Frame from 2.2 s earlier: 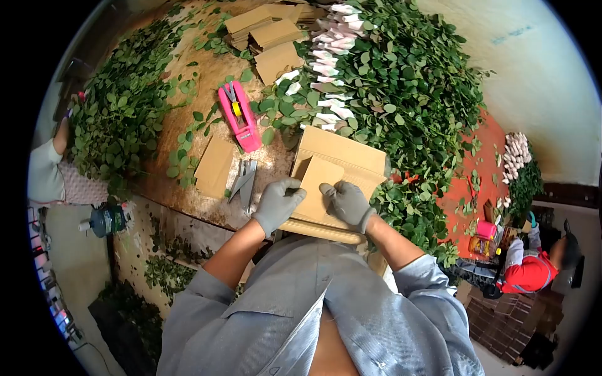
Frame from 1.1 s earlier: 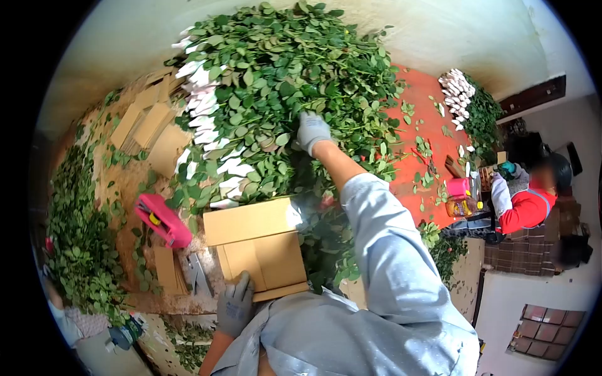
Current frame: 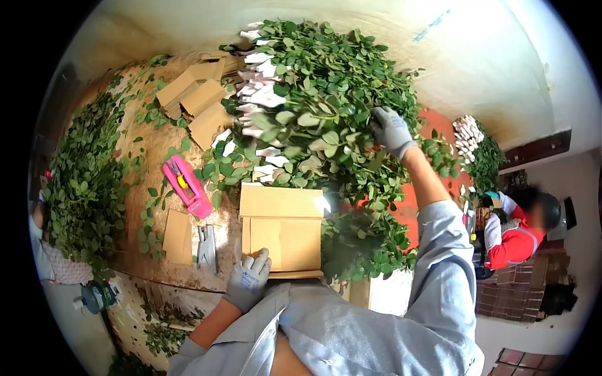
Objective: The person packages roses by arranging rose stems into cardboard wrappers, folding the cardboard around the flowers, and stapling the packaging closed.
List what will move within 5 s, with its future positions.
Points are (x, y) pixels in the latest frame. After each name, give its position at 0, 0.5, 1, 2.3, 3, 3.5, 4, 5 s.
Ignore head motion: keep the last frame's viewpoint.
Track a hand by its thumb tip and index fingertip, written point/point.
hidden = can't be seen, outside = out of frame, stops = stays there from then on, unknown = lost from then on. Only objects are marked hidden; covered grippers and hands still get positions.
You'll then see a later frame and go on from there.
pair of leafy rose stems: (339, 124) (326, 144) (354, 151) (319, 249) (318, 248) (320, 246) (322, 243) (325, 250)
white rosebud sleeve: hidden hidden hidden (257, 266) (215, 259) (221, 246) stops
white rosebud sleeve: hidden hidden (277, 145) (263, 241) (261, 244) (265, 243) (266, 243) (256, 257)
left hand: (263, 273)/(266, 260) (266, 274)/(270, 259) (263, 274)/(266, 261) (252, 274)/(250, 263) (203, 259)/(201, 252) (241, 271)/(244, 255) (264, 283)/(265, 267) (249, 261)/(248, 248)
right hand: (371, 122)/(371, 113) (329, 152)/(334, 128) (384, 154)/(381, 131) (279, 266)/(264, 255) (277, 264)/(265, 256) (280, 266)/(269, 257) (281, 267)/(271, 263) (281, 259)/(271, 249)

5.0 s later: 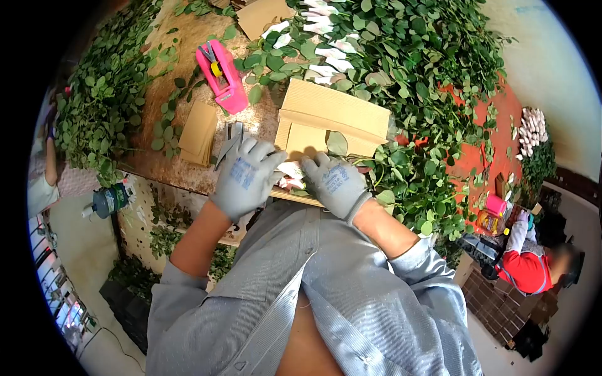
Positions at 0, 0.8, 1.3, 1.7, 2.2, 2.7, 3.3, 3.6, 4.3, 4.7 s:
pair of leafy rose stems: (371, 182) (375, 182) (343, 191) stops
leafy rose stem: hidden hidden (429, 79) (428, 80) (382, 170) (386, 158) (373, 153) (374, 155) (423, 152) (423, 152)
white rosebud sleeve: (287, 169) (260, 153) (260, 153) (260, 153) (260, 153) (260, 153) (260, 153) (260, 153) hidden hidden
white rosebud sleeve: hidden hidden (353, 43) (353, 42) (302, 143) (301, 132) (297, 157) (250, 130) (254, 134) (254, 134)
left hand: (278, 172)/(282, 156) (291, 199)/(303, 187) (294, 195)/(304, 184) (294, 195)/(303, 184) (291, 199)/(292, 192) (292, 195)/(296, 187) (279, 157)/(279, 153) (236, 139)/(233, 134) (290, 184)/(304, 171) (290, 183)/(305, 170)
right hand: (318, 179)/(310, 164) (314, 179)/(306, 167) (400, 64)/(398, 62) (416, 73)/(415, 69) (399, 179)/(394, 166) (334, 150)/(330, 130) (322, 165)/(315, 147) (323, 166)/(317, 149) (387, 69)/(386, 65) (401, 77)/(397, 73)

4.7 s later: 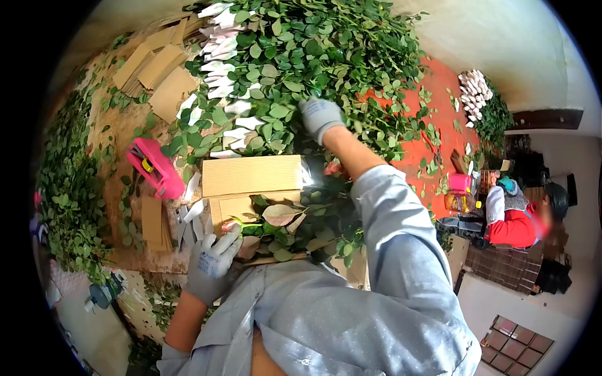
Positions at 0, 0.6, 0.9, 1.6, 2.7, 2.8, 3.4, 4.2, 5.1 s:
leafy rose stem: (306, 113) (311, 193) (308, 195) (306, 201) (305, 204) (307, 203) (296, 204) stops
leafy rose stem: hidden hidden hidden hidden hidden hidden (307, 131) (319, 134) (309, 200)
white rosebud sleeve: (239, 107) (223, 214) (229, 212) (219, 217) (198, 190) stops
white rosebud sleeve: hidden hidden hidden hidden (249, 122) (249, 122) (249, 122) (260, 125) (230, 200)
left hand: (231, 256)/(239, 241) (238, 265)/(239, 243) (238, 265)/(238, 242) (228, 248)/(229, 227) (244, 259)/(241, 237) (244, 259)/(242, 236) (243, 259)/(239, 225) stops
right hand: (308, 111)/(305, 106) (331, 207)/(319, 198) (323, 216)/(320, 203) (254, 215)/(242, 205) (251, 216)/(242, 204) (252, 215)/(244, 204) (291, 119)/(286, 111) (311, 132)/(311, 124) (320, 210)/(311, 200)

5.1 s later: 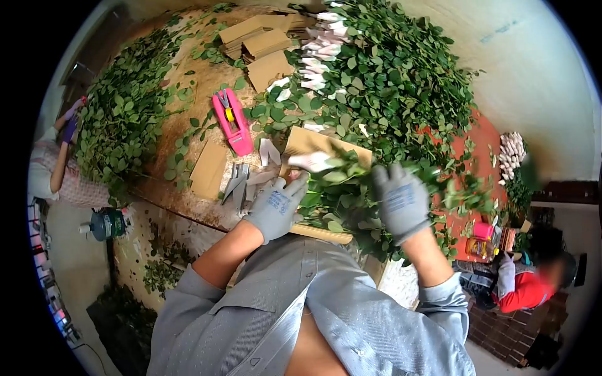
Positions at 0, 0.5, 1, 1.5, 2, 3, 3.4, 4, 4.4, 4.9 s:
leafy rose stem: (348, 193) (348, 193) (348, 193) (348, 193) (348, 193) (305, 180) (316, 181) (333, 182) stops
leafy rose stem: (381, 177) (366, 176) (368, 183) (369, 185) (364, 177) (359, 181) (361, 192) (352, 174) stops
white rosebud sleeve: (310, 162) (300, 165) (297, 166) (302, 168) (292, 166) (271, 163) hidden hidden hidden hidden
left hand: (297, 217)/(301, 187) (298, 217)/(302, 189) (297, 216)/(302, 192) (287, 170)/(288, 162) (285, 187)/(280, 171) (300, 188)/(296, 179) (293, 182)/(289, 164) (309, 205)/(317, 176) (308, 205)/(314, 175) (263, 188)/(261, 171)
right hand: (387, 188)/(384, 177) (350, 190)/(350, 178) (320, 180)/(315, 161) (321, 175)/(317, 162) (318, 179)/(310, 161) (312, 181)/(308, 168) (314, 179)/(316, 166) (359, 193)/(382, 174) (353, 192)/(376, 173) (342, 202)/(366, 177)

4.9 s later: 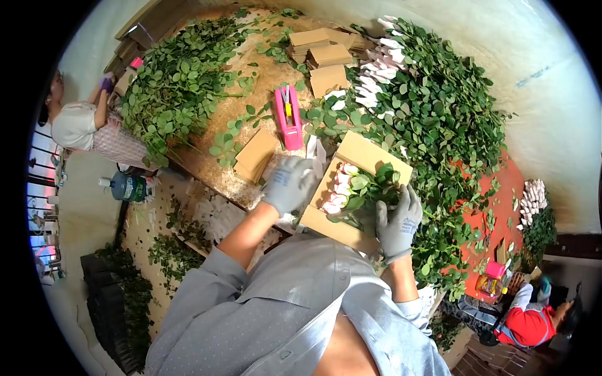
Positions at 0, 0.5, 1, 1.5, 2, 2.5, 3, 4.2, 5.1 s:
pair of leafy rose stems: (362, 216) (362, 216) (362, 216) (362, 216) (362, 216) (362, 216) (362, 216) (341, 203) (338, 207)
leafy rose stem: (367, 197) (367, 197) (367, 197) (367, 197) (367, 197) (367, 197) (367, 197) (344, 190) (345, 191)
left hand: (311, 178)/(313, 163) (295, 191)/(306, 174) (316, 152)/(313, 142) (316, 156)/(315, 151) (284, 167)/(279, 162) (222, 236)/(219, 220) (300, 219)/(305, 206) (327, 221)/(334, 214) (305, 184)/(305, 179)
right hand: (381, 204)/(407, 185) (360, 219)/(383, 200) (368, 227)/(387, 210) (383, 227)/(399, 211) (367, 215)/(383, 195) (351, 218)/(357, 201) (344, 202)/(349, 189) stops

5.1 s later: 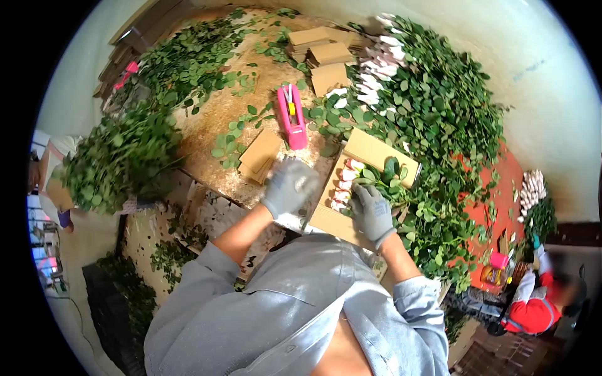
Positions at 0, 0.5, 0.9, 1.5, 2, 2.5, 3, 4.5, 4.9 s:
large corrugated cardboard wrapper: (367, 182) (367, 182) (367, 182) (367, 182) (371, 195) (372, 183) (374, 170) (352, 182) (359, 182)
small cardboard insert: (260, 154) (263, 147) (317, 171) (358, 190) (359, 189) (363, 183) (365, 170) hidden hidden
left hand: (315, 182)/(314, 177) (270, 161)/(253, 137) (319, 183)/(305, 148) (352, 198)/(362, 177) (347, 198)/(360, 178) (346, 195)/(359, 180) (340, 196)/(352, 187) (348, 221)/(353, 214) (315, 197)/(316, 188)
right hand: (353, 202)/(355, 187) (354, 202)/(355, 184) (352, 198)/(352, 185) (360, 185)/(366, 192) (348, 240)/(354, 219) (367, 214)/(378, 209) (370, 189)/(376, 195) (370, 197)/(374, 199) (353, 184)/(363, 193)

